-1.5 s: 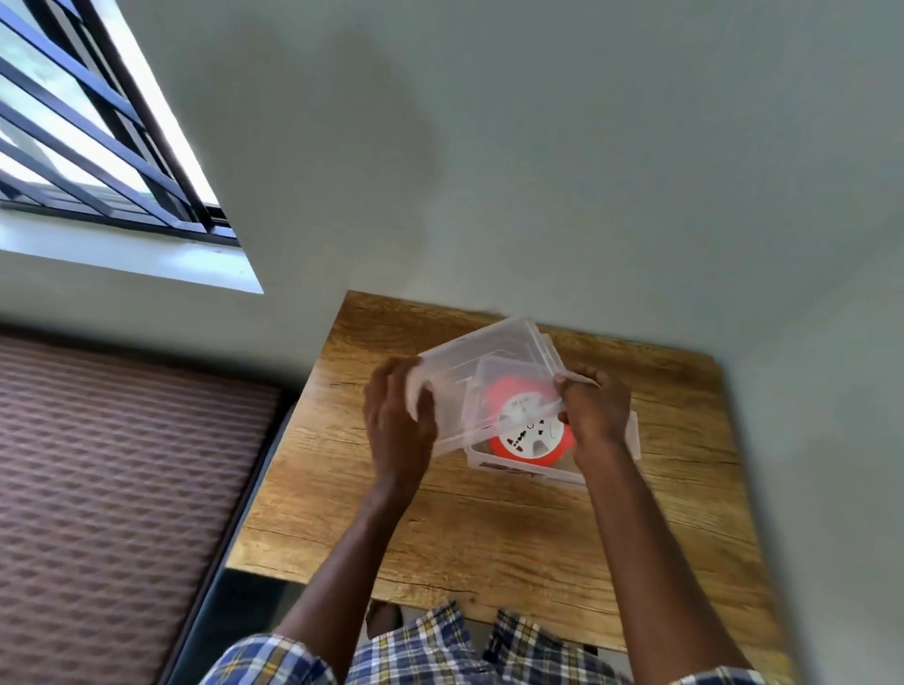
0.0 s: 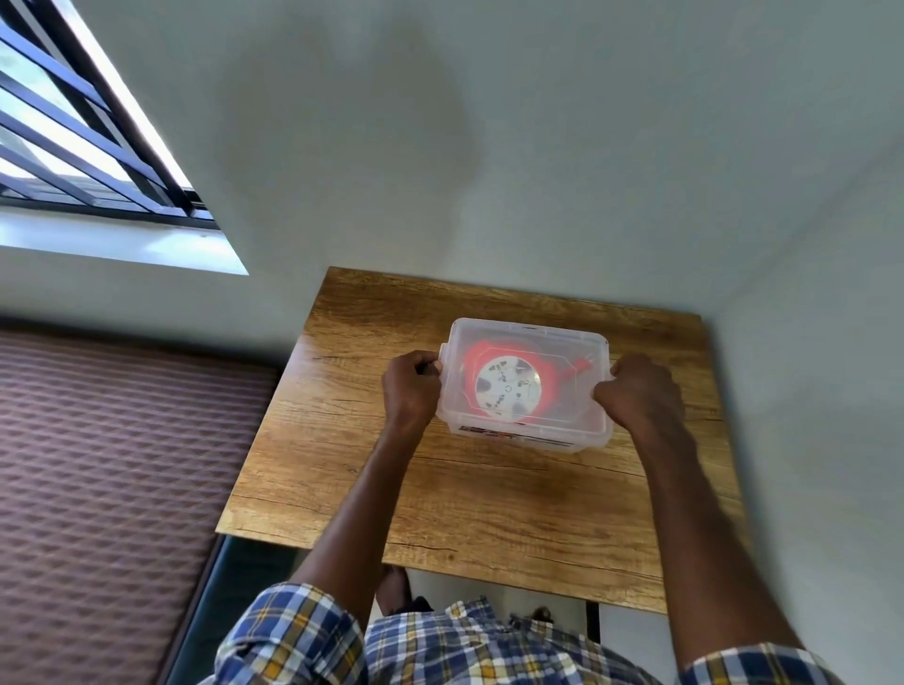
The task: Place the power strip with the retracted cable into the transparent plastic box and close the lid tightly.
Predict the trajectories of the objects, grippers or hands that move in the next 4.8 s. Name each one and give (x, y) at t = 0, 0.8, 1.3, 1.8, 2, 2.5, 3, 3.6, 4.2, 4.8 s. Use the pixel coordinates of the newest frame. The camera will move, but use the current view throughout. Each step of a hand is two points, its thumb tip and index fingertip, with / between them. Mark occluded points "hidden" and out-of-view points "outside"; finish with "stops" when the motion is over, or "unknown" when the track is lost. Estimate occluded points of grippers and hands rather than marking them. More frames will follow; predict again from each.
left hand: (432, 378)/(449, 366) (492, 349)/(475, 309) (542, 373)/(529, 335) (477, 352)/(449, 324) (463, 363)/(464, 388) (458, 371)/(436, 376) (454, 371)/(438, 376) (500, 365)/(488, 322) (563, 356)/(621, 345) (557, 365)/(608, 354)
right hand: (600, 392)/(615, 378) (573, 377)/(598, 336) (605, 380)/(601, 386) (588, 375)/(614, 358) (487, 368)/(487, 333) (477, 384)/(434, 321) (472, 383)/(435, 338) (532, 374)/(547, 337) (580, 394)/(598, 397) (585, 390)/(613, 397)

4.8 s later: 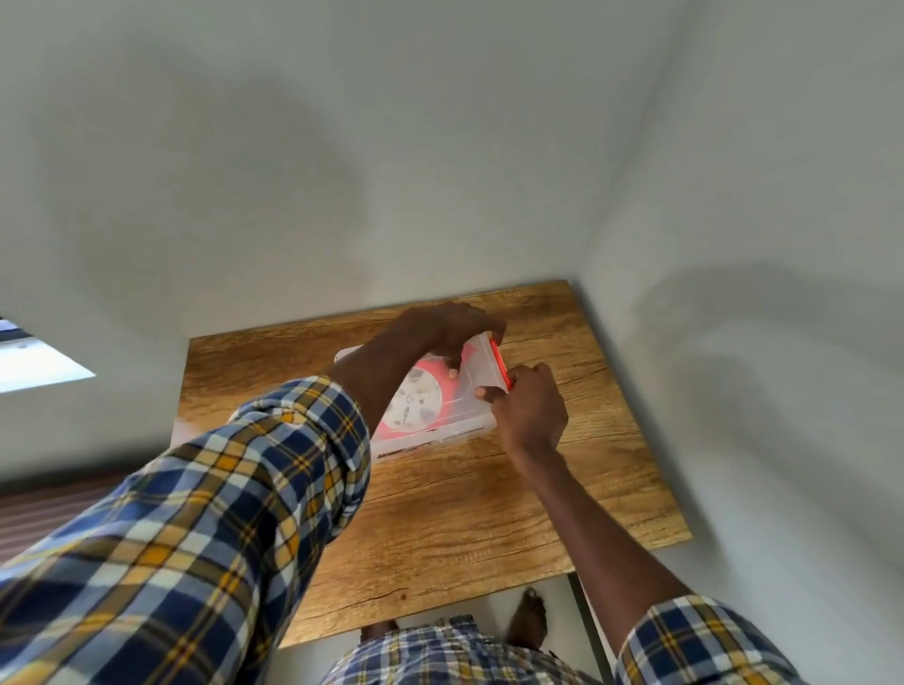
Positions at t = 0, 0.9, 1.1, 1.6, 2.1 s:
clear plastic lid: (424, 394) (322, 389) (262, 380) (217, 365) (195, 369)
clear plastic box with red latches: (425, 400) (321, 395) (259, 387) (214, 372) (192, 381)
red and white power strip reel: (414, 400) (325, 399) (261, 395) (225, 379) (216, 386)
left hand: (448, 370)/(491, 344) (280, 376)/(288, 364) (200, 390)/(202, 365) (157, 378)/(154, 356) (194, 357)/(169, 328)
right hand: (479, 385)/(506, 382) (334, 405)/(375, 360) (276, 392)/(309, 350) (244, 368)/(260, 337) (290, 335)/(306, 311)

